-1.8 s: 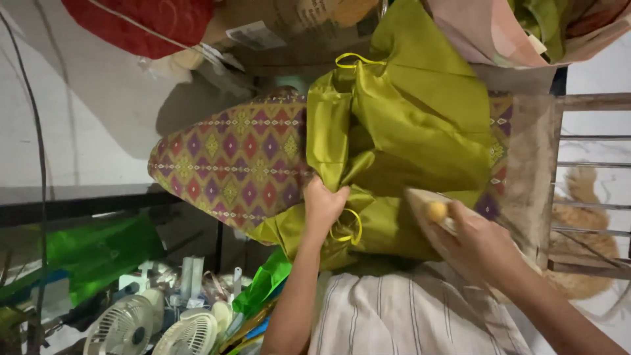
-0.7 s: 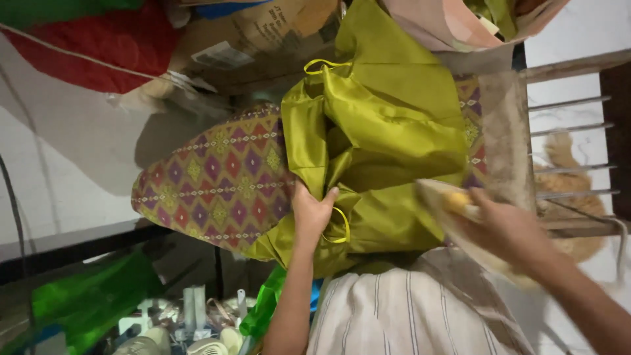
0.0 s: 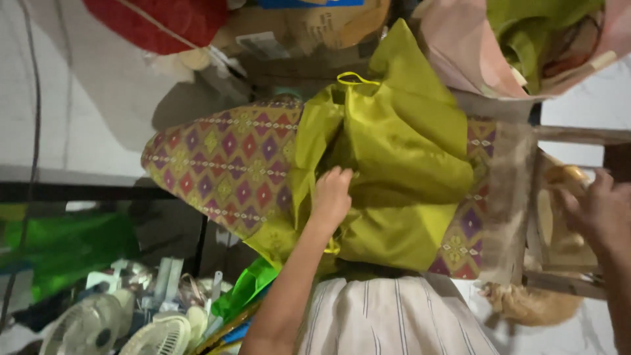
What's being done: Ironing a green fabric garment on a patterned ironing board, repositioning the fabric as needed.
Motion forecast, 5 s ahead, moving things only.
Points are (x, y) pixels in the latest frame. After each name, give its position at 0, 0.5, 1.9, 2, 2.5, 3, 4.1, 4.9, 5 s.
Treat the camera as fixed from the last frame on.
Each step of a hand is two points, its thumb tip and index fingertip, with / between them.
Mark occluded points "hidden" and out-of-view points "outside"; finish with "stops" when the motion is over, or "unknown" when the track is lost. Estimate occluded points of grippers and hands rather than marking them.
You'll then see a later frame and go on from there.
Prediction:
green satin garment: (380, 163) (360, 164) (360, 182) (358, 185) (355, 186) (355, 179) (339, 182) (364, 186) (365, 187)
cream clothes iron with yellow dial: (572, 217) (563, 214) (564, 222) (571, 228) (493, 284) (461, 235) (452, 210) (468, 236) (460, 225)
left hand: (339, 191)/(351, 177) (298, 255)/(305, 249) (421, 224)/(432, 197) (419, 226)/(432, 198) (394, 213)/(425, 200) (372, 189)/(385, 164) (341, 130)/(338, 130) (370, 147)/(363, 140) (373, 148)/(365, 137)
right hand: (556, 193)/(600, 172) (427, 198)/(431, 197) (567, 197)/(579, 184) (576, 201)/(591, 192) (453, 273)/(466, 245) (426, 227)/(442, 210) (408, 195)/(428, 179) (436, 228)/(455, 213) (425, 215)/(444, 197)

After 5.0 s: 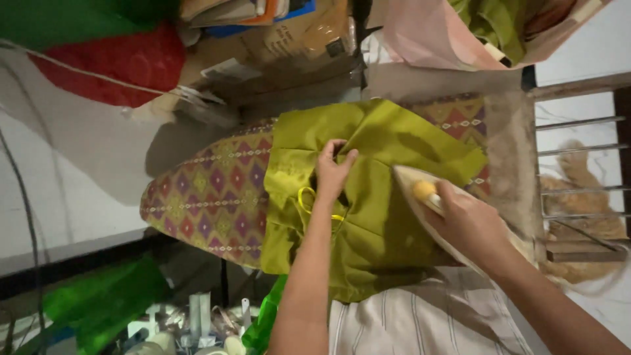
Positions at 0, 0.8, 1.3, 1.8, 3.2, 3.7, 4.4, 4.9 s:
green satin garment: (360, 192) (331, 193) (358, 184) (354, 181) (355, 175) (359, 170) stops
cream clothes iron with yellow dial: (458, 219) (526, 255) (598, 192) (581, 186) stops
left hand: (358, 151)/(348, 141) (344, 160)/(331, 148) (356, 168)/(341, 156) (429, 216)/(425, 185) (357, 201)/(361, 177) (389, 217)/(383, 194) (416, 224)/(411, 199) (412, 229)/(420, 201)
right hand: (422, 213)/(437, 191) (467, 237)/(481, 222) (565, 169)/(598, 162) (445, 223)/(435, 202) (455, 151)/(453, 149) (415, 196)/(425, 193) (427, 207)/(447, 180) (571, 156)/(578, 148)

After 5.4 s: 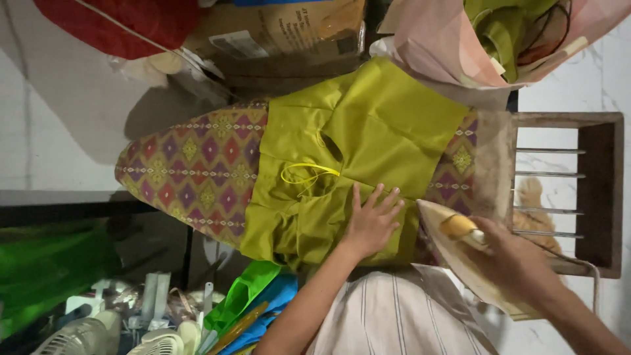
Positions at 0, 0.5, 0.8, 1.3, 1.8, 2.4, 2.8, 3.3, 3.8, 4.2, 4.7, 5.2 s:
cream clothes iron with yellow dial: (483, 256) (454, 235) (438, 219) (409, 203) (400, 195) (399, 199) (412, 202) (450, 226) (573, 218) (527, 218) stops
left hand: (399, 225)/(404, 203) (366, 210)/(356, 183) (348, 196)/(345, 183) (326, 201)/(331, 188) (315, 211)/(302, 212) (308, 209)/(301, 217) (304, 210)/(301, 216) (302, 211)/(300, 210) (298, 213)/(302, 213) (286, 225)/(268, 204) (274, 214)/(274, 212) (280, 143)/(273, 124)
right hand: (468, 254)/(469, 224) (426, 235)/(436, 218) (401, 226)/(409, 207) (372, 210)/(382, 196) (371, 207)/(381, 192) (372, 211)/(381, 194) (390, 220)/(398, 201) (422, 230)/(428, 210) (548, 180)/(541, 172) (500, 158)/(517, 150) (445, 138)/(452, 132) (476, 127)/(498, 114)

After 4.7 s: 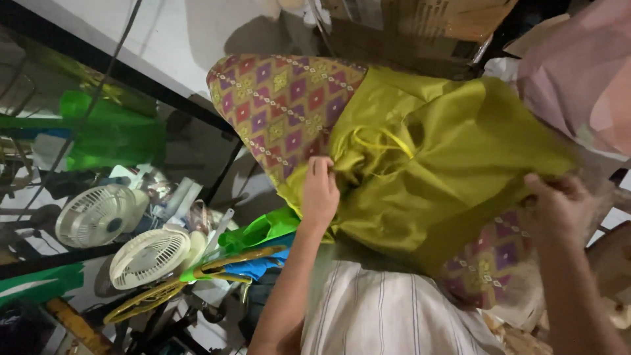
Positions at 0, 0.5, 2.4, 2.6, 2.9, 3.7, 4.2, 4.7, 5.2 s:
cream clothes iron with yellow dial: (609, 271) (609, 271) hidden hidden (490, 258) (476, 230) (466, 220) (456, 219) (455, 225)
left hand: (332, 172)/(333, 169) (371, 109)/(374, 88) (407, 194)/(417, 183) (392, 169)/(398, 161) (382, 174)/(399, 160) (384, 165)/(399, 156) stops
right hand: (530, 178)/(540, 176) (569, 182)/(602, 178) unknown

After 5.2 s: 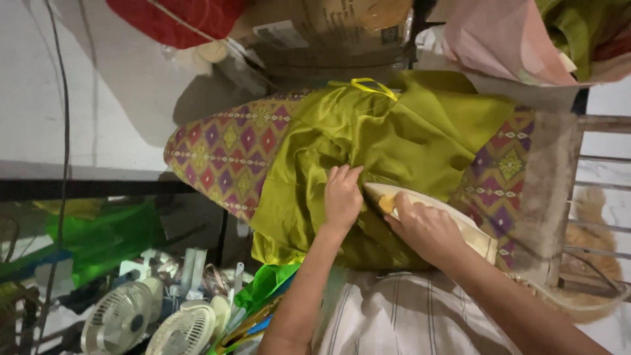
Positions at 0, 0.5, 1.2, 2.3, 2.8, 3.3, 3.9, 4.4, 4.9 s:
cream clothes iron with yellow dial: (429, 222) (473, 247) (494, 254) (509, 265) (426, 214) (427, 215) (426, 214) (416, 212) (403, 210)
left hand: (350, 181)/(362, 171) (347, 182)/(358, 167) (346, 183)/(358, 168) (349, 178)/(359, 171) (340, 160)/(337, 157) (326, 169)/(330, 152) (324, 169)/(315, 163) (326, 154)/(333, 144) (327, 154)/(330, 140)
right hand: (391, 222)/(404, 209) (435, 242)/(451, 228) (470, 240)/(479, 226) (475, 258)/(484, 236) (385, 209)/(402, 197) (387, 210)/(403, 199) (386, 209)/(400, 198) (377, 203)/(393, 196) (364, 198)/(382, 190)

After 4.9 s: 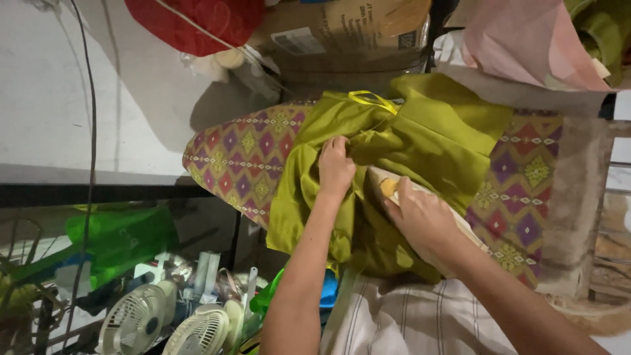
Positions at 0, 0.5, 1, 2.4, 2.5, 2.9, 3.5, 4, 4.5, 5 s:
cream clothes iron with yellow dial: (424, 215) (412, 210) (404, 209) (427, 222) (409, 208) (394, 196) (485, 255) (437, 226) (464, 239) (437, 223)
left hand: (344, 159)/(347, 144) (344, 154)/(349, 143) (343, 149)/(348, 142) (341, 141)/(344, 138) (340, 142)/(343, 139) (338, 145)/(342, 139) (347, 145)/(348, 145) (364, 152)/(349, 149) (370, 164)/(356, 161) (366, 166)/(348, 158)
right hand: (384, 203)/(402, 195) (376, 194)/(394, 189) (369, 192)/(388, 187) (395, 210)/(412, 199) (376, 195)/(395, 186) (362, 179)/(381, 174) (443, 236)/(457, 222) (406, 209)/(426, 201) (424, 233)/(438, 222) (394, 218)/(412, 209)

